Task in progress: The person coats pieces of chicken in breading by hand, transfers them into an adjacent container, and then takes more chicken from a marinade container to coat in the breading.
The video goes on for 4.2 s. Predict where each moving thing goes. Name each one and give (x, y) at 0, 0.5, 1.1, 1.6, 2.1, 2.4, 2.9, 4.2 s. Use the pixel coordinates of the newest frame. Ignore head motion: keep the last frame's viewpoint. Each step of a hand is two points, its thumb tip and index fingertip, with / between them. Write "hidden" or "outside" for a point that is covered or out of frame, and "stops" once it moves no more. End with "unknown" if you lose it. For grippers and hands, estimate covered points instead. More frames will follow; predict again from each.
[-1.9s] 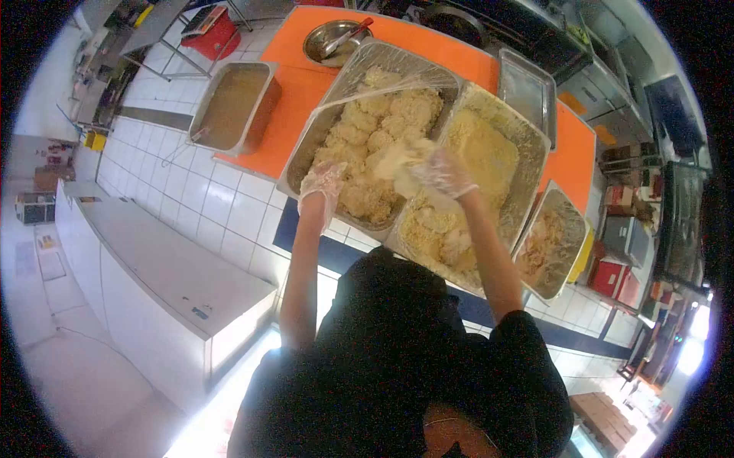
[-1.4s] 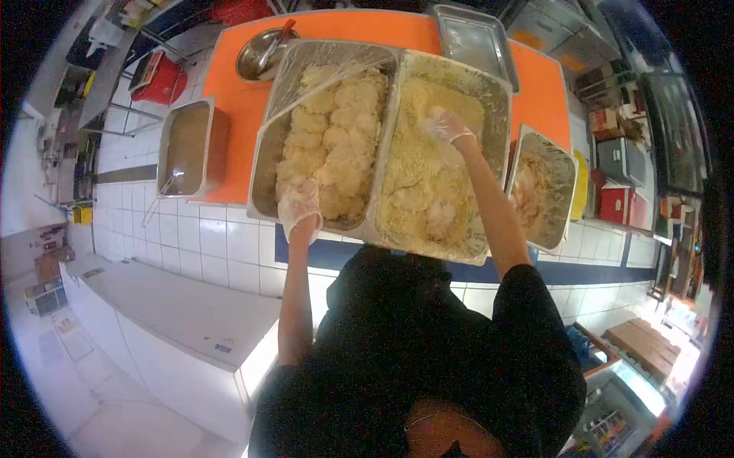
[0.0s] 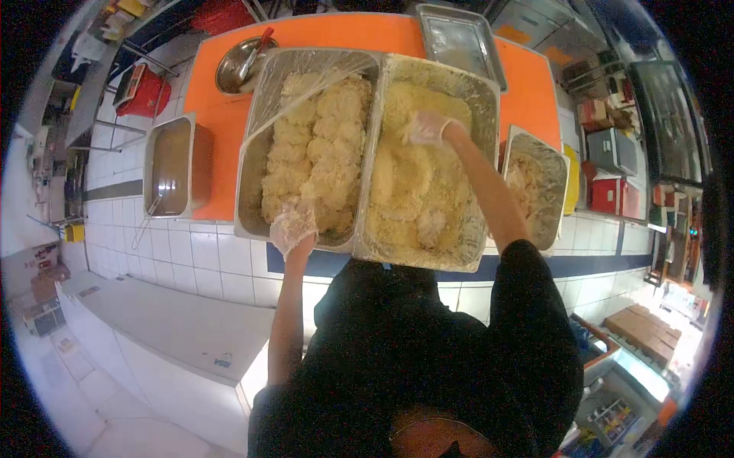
breaded chicken piece: (409, 132) (410, 124) (418, 120) (415, 120) (416, 116) (432, 121) (427, 113) (326, 156)
right hand: (417, 126)/(415, 113) (388, 187)/(394, 182) (406, 139)/(412, 125) (397, 159)/(399, 150) (408, 122)/(415, 115) (429, 129)/(428, 120) (425, 117)/(421, 112) (339, 146)/(328, 147)

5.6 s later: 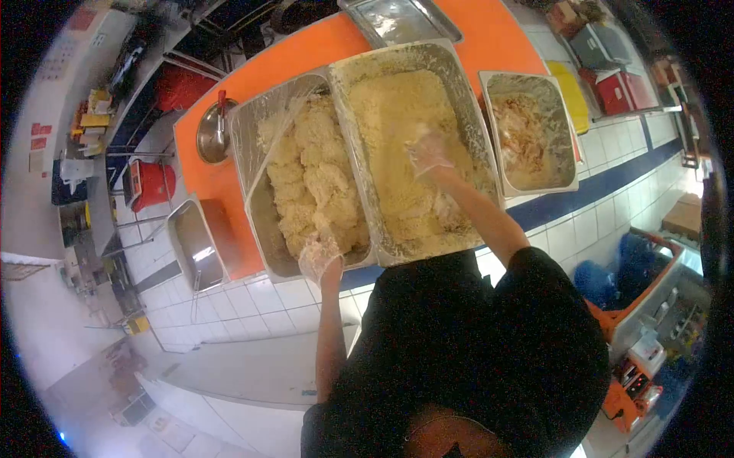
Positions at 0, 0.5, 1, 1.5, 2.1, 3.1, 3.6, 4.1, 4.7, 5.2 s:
breaded chicken piece: (420, 147) (404, 131) (421, 151) (409, 96) (384, 114) (396, 103) (396, 77) (413, 116) (318, 151) (317, 156)
left hand: (330, 241)/(321, 235) (331, 243)/(324, 234) (330, 235)/(321, 236) (329, 240)/(322, 235) (331, 237)/(321, 236) (324, 242)/(319, 242) (326, 244)/(315, 245) (327, 232)/(319, 226) (304, 166)/(301, 155) (296, 188)/(292, 187)
right hand: (409, 151)/(413, 137) (387, 128)/(396, 105) (422, 166)/(417, 144) (401, 106)/(400, 101) (381, 179)/(384, 165) (397, 111)/(388, 106) (405, 67)/(401, 63) (423, 98)/(408, 99) (325, 141)/(323, 140) (419, 149)/(427, 136)

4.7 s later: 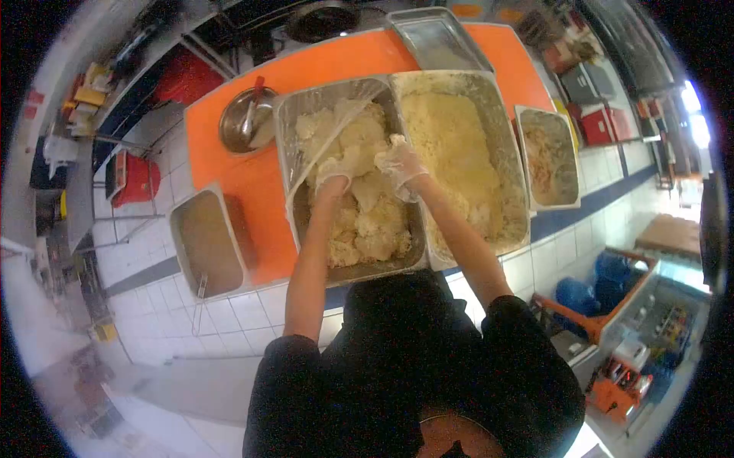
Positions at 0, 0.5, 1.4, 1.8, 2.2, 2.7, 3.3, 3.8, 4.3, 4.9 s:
breaded chicken piece: hidden hidden (441, 200) (448, 148) (450, 154) (448, 134) (455, 157) (453, 134) (500, 143) (388, 147)
left hand: (345, 169)/(341, 158) (364, 185)/(351, 185) (452, 228)/(436, 220) (452, 228)/(445, 217) (443, 206)/(439, 198) (451, 197)/(436, 185) (454, 201)/(447, 202) (459, 210)/(454, 205) (414, 216)/(422, 205) (336, 258)/(341, 239)
right hand: (383, 146)/(377, 144) (453, 166)/(458, 155) (446, 195)/(443, 188) (445, 144)/(444, 141) (435, 199)/(426, 190) (439, 141)/(439, 119) (462, 172)/(455, 156) (459, 131)/(455, 130) (499, 145)/(504, 130) (389, 148)/(390, 140)

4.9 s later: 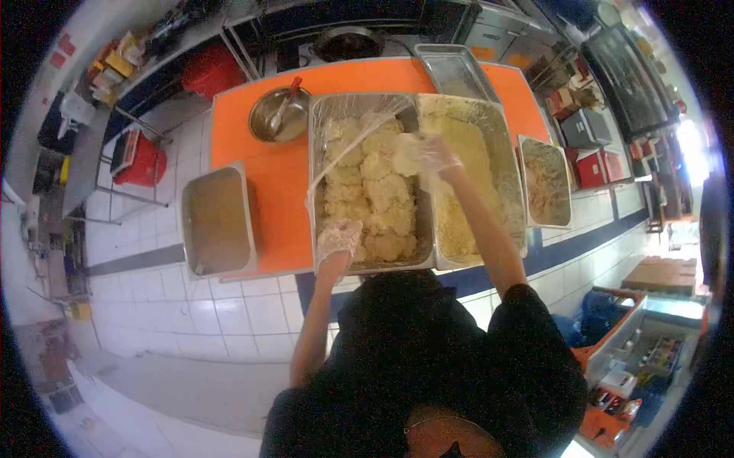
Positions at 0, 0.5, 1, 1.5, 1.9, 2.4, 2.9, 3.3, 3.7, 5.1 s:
breaded chicken piece: (408, 155) (389, 193) stops
pinkish chicken piece: hidden hidden (490, 214) (474, 233) (461, 181) (458, 190) hidden hidden hidden (449, 174)
left hand: (352, 244)/(358, 227) (355, 235)/(354, 234) (473, 224)/(478, 214) (471, 238)/(466, 234) (451, 196)/(448, 193) (459, 243)/(454, 240) (455, 239)/(450, 236) (473, 229)/(473, 225) (463, 250)/(459, 249) (463, 226)/(453, 219)
right hand: (411, 153)/(412, 147) (443, 149)/(448, 141) (487, 207)/(482, 211) (487, 237)/(480, 228) (464, 177)/(464, 178) (481, 241)/(483, 240) (488, 230)/(486, 223) (492, 228)/(489, 224) (473, 247)/(474, 248) (452, 180)/(449, 173)

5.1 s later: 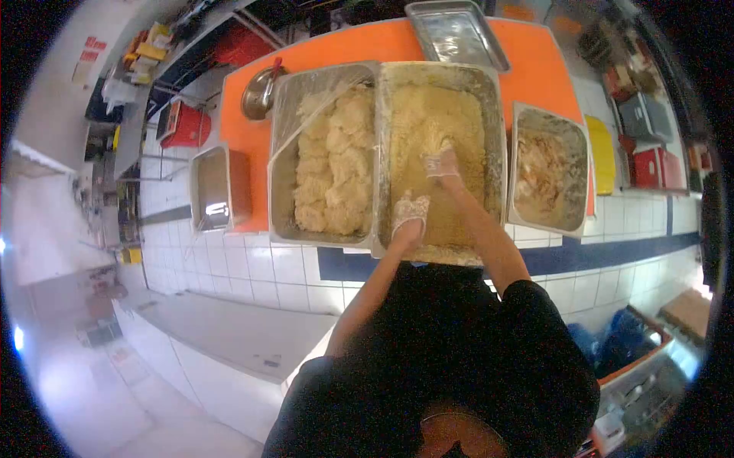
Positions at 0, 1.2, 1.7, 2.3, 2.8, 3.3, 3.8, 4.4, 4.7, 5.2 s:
pinkish chicken piece: (436, 147) (448, 181) (479, 159) (335, 200) (349, 194) hidden hidden hidden hidden hidden
left hand: (425, 208)/(418, 199) (426, 196)/(430, 180) (420, 228)/(422, 224) (424, 243)/(425, 240) (409, 236)/(410, 233) (420, 188)/(418, 180) (425, 233)/(422, 223) stops
right hand: (425, 154)/(425, 146) (457, 191)/(455, 180) (469, 163)/(467, 152) (299, 215)/(300, 212) (454, 217)/(455, 210) (466, 147)/(464, 143) (527, 196)/(530, 194) (531, 200)/(532, 197) (526, 207)/(526, 203) (513, 198)/(513, 197)

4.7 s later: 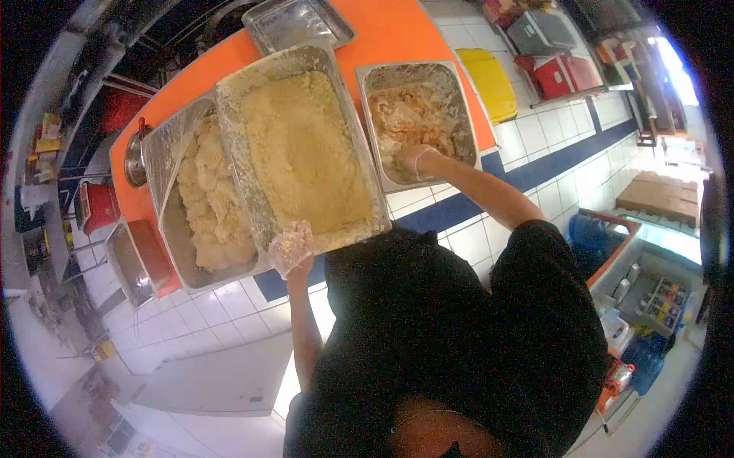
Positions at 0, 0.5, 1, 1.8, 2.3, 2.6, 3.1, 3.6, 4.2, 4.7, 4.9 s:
right hand: (409, 167)/(409, 162) (388, 164)/(390, 162) (394, 141)/(393, 140) (397, 147)/(396, 146) (409, 131)/(410, 118) (417, 120)/(421, 107) (422, 90)/(421, 81) (411, 163)/(409, 157) (415, 139)/(407, 132) (399, 161)/(397, 157) (407, 154)/(407, 153)

